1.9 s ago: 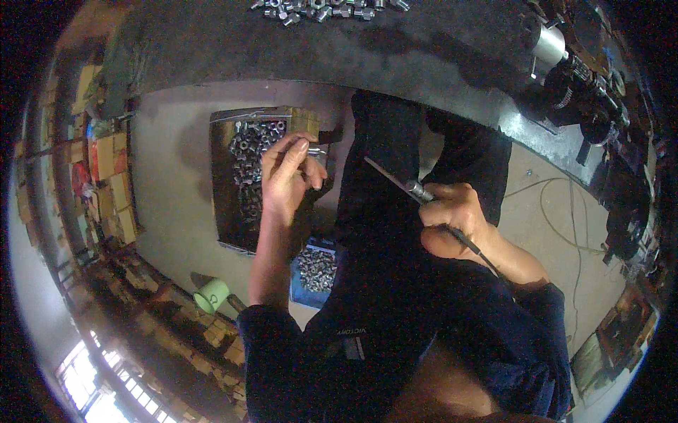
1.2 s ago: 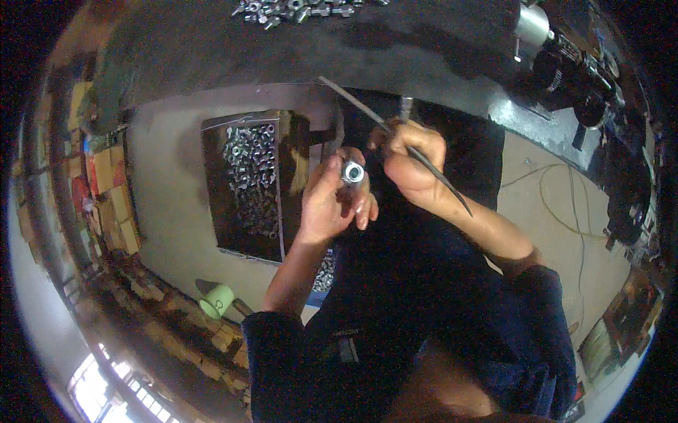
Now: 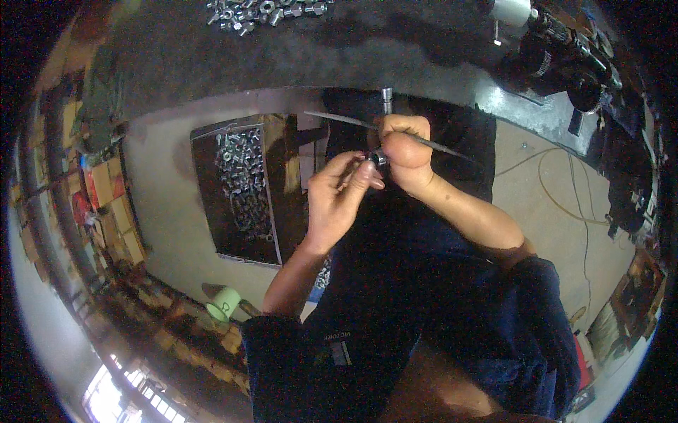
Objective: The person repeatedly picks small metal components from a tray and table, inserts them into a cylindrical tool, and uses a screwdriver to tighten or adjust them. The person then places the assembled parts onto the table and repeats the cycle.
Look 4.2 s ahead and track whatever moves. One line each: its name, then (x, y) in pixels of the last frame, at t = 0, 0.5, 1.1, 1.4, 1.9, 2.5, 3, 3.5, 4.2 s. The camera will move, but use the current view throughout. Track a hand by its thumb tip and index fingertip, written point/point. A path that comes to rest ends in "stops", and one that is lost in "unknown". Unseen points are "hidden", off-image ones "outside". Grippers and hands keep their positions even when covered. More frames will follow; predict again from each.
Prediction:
long thin metal file: (394, 132) (391, 136) (388, 135) (382, 138) (374, 142) (388, 141) (393, 202) (390, 206) (405, 215)
cylindrical metal gauge tool: (386, 121) (386, 125) (374, 125) (369, 128) (366, 131) (379, 131) (371, 184) (371, 184) (399, 201)
silver hex fitting: (374, 161) (371, 165) (372, 161) (368, 165) (366, 170) (363, 178) (334, 176) (334, 172) (312, 163)
left hand: (364, 163)/(370, 162) (365, 168)/(373, 182) (305, 169)/(301, 162) (301, 175)/(300, 167) (374, 187)/(361, 153) (367, 184)/(360, 164) (333, 179)/(330, 165) (333, 185)/(329, 158) (313, 168)/(310, 149)
right hand: (376, 139)/(388, 150) (374, 146)/(387, 152) (375, 143)/(383, 153) (369, 147)/(377, 156) (366, 150)/(378, 160) (378, 152)/(387, 161) (376, 217)/(388, 207) (374, 221)/(381, 209) (401, 236)/(421, 227)

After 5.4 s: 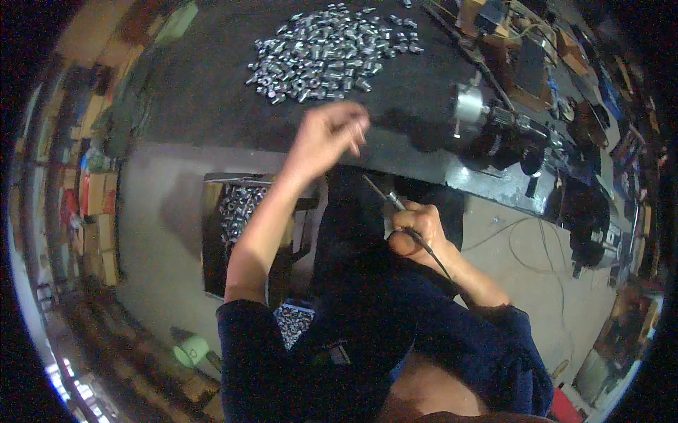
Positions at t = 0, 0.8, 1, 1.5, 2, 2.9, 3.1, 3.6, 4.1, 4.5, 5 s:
long thin metal file: (405, 224) (390, 234) (395, 232) (401, 231) (389, 241) (366, 265) (368, 266) (373, 259) (394, 260) (369, 257) (408, 247)
cylindrical metal gauge tool: (400, 208) (383, 223) (384, 220) (389, 219) (377, 231) (355, 248) (357, 247) (359, 246) (387, 247) (355, 237) (407, 233)
silver hex fitting: hidden hidden hidden hidden (245, 252) (329, 246) (328, 240) (327, 234) (312, 226) (329, 221) (324, 144)
left hand: (363, 120)/(365, 113) (301, 228)/(304, 214) (233, 266)/(230, 258) (238, 275)/(236, 272) (251, 258)/(249, 251) (325, 234)/(329, 236) (334, 243)/(334, 230) (340, 237)/(338, 231) (311, 227)/(311, 212) (329, 224)/(328, 212) (326, 149)/(322, 136)
right hand: (394, 235)/(403, 232) (391, 238)/(397, 240) (388, 235)/(397, 240) (396, 242)/(398, 241) (381, 257)/(387, 251) (359, 276)/(362, 264) (359, 274)/(361, 264) (361, 273)/(362, 262) (393, 273)/(404, 267) (360, 265)/(369, 255) (396, 263)/(411, 259)

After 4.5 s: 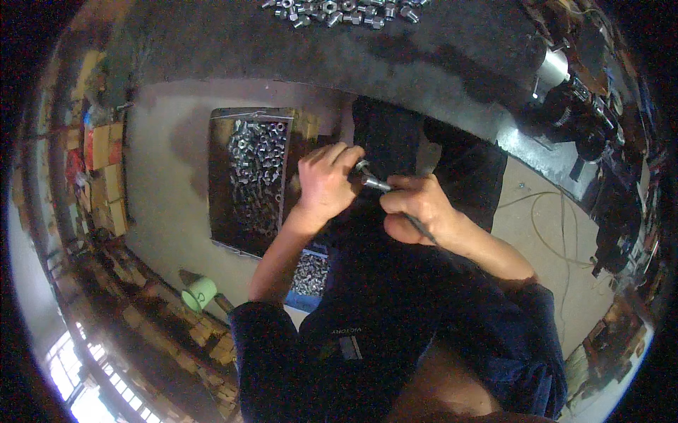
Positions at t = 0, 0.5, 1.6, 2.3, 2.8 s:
long thin metal file: (405, 215) (451, 209) (411, 210) (427, 206) (424, 209)
cylindrical metal gauge tool: (391, 189) (452, 193) (406, 194) (423, 188) (414, 191)
silver hex fitting: (359, 166) (357, 76) hidden hidden hidden
left hand: (358, 169)/(359, 155) (360, 82)/(355, 67) (239, 209)/(232, 202) (241, 205)/(238, 204) (288, 165)/(289, 142)
right hand: (393, 223)/(406, 213) (435, 225)/(454, 225) (395, 231)/(421, 219) (417, 219)/(430, 215) (412, 225)/(427, 219)

